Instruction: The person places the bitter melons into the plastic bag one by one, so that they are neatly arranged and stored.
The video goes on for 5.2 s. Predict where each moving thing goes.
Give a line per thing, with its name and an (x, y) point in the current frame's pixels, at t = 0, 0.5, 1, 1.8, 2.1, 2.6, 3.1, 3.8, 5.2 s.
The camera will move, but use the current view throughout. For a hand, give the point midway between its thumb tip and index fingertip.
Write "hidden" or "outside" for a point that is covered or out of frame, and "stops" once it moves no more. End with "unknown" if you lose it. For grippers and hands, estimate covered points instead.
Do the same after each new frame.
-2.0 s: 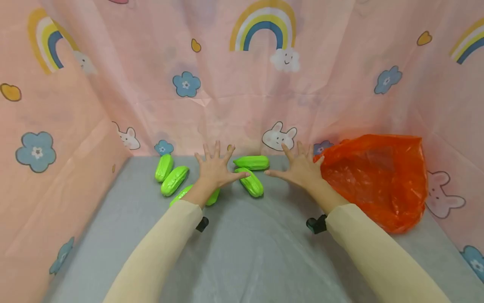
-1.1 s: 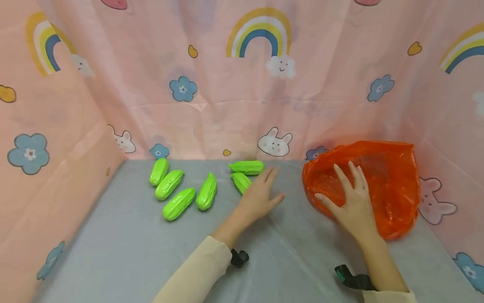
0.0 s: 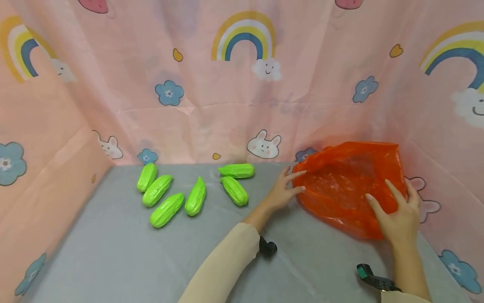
orange plastic bag: (349, 189) (352, 188) (344, 188) (325, 187) (324, 188) (319, 188) stops
left hand: (311, 179) (317, 179) (305, 176) (282, 173) (282, 178) (245, 182) (238, 181) (237, 184) (242, 187)
right hand: (383, 188) (390, 194) (385, 193) (363, 193) (362, 195) (357, 194) (357, 195) (359, 194) (361, 194)

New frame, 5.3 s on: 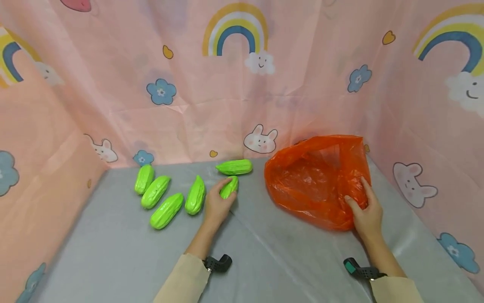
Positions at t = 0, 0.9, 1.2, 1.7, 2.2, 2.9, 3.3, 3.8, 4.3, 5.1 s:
green bitter melon: (229, 189) (253, 183) (272, 183) (292, 185) (304, 187) (315, 192) (314, 194) (313, 191) (322, 196) (319, 195)
left hand: (240, 185) (262, 176) (280, 175) (295, 175) (307, 177) (321, 182) (321, 185) (323, 189) (332, 190) (328, 189)

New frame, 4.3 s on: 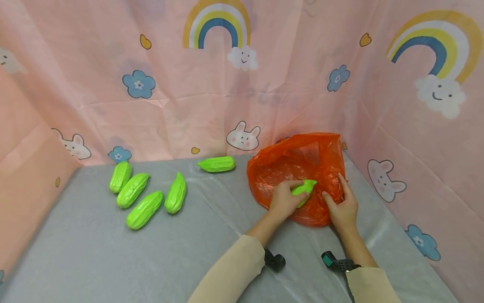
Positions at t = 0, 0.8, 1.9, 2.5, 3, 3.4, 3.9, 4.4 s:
green bitter melon: (218, 164) (218, 164) (218, 164) (218, 164) (222, 168) (225, 169) (229, 165) (228, 157)
left hand: (312, 187) (309, 186) (253, 154) (239, 156) (237, 160) (235, 159) (233, 160) (236, 154)

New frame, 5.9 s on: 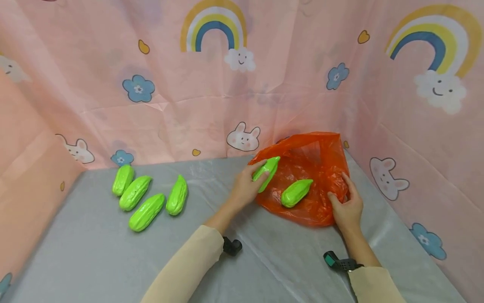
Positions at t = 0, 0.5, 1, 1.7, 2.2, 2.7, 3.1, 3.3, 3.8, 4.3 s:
green bitter melon: (265, 173) (277, 179) (284, 183) (292, 186) (295, 186) (292, 184) (290, 187) stops
left hand: (274, 165) (286, 172) (294, 175) (303, 180) (304, 181) (300, 179) (294, 176) (288, 175) (269, 168) (248, 173)

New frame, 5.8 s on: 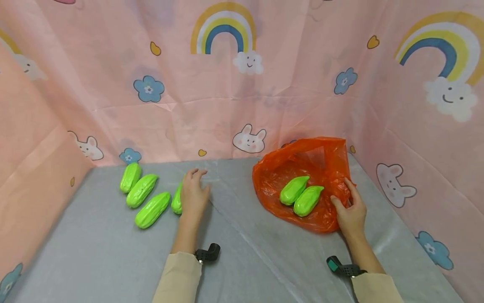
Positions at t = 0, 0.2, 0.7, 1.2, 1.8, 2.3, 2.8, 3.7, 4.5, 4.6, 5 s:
green bitter melon: (180, 197) (180, 197) (183, 192) (202, 185) (225, 190) (221, 193) (220, 193) (216, 192) stops
left hand: (215, 178) (209, 179) (199, 184) (216, 178) (236, 179) (230, 180) (234, 181) (228, 181) stops

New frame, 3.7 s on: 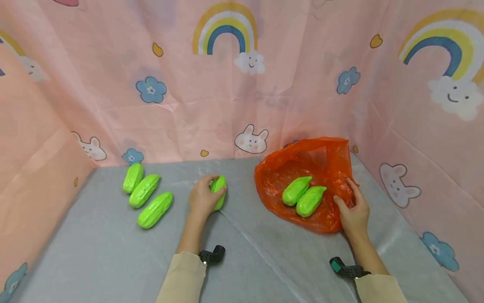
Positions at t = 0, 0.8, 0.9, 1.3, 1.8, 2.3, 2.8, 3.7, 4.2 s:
green bitter melon: (218, 193) (220, 191) (220, 188) (219, 189) (220, 183) (245, 178) (257, 177) (272, 176) (278, 174)
left hand: (230, 181) (230, 180) (232, 181) (230, 179) (230, 171) (255, 168) (269, 167) (283, 169) (288, 168)

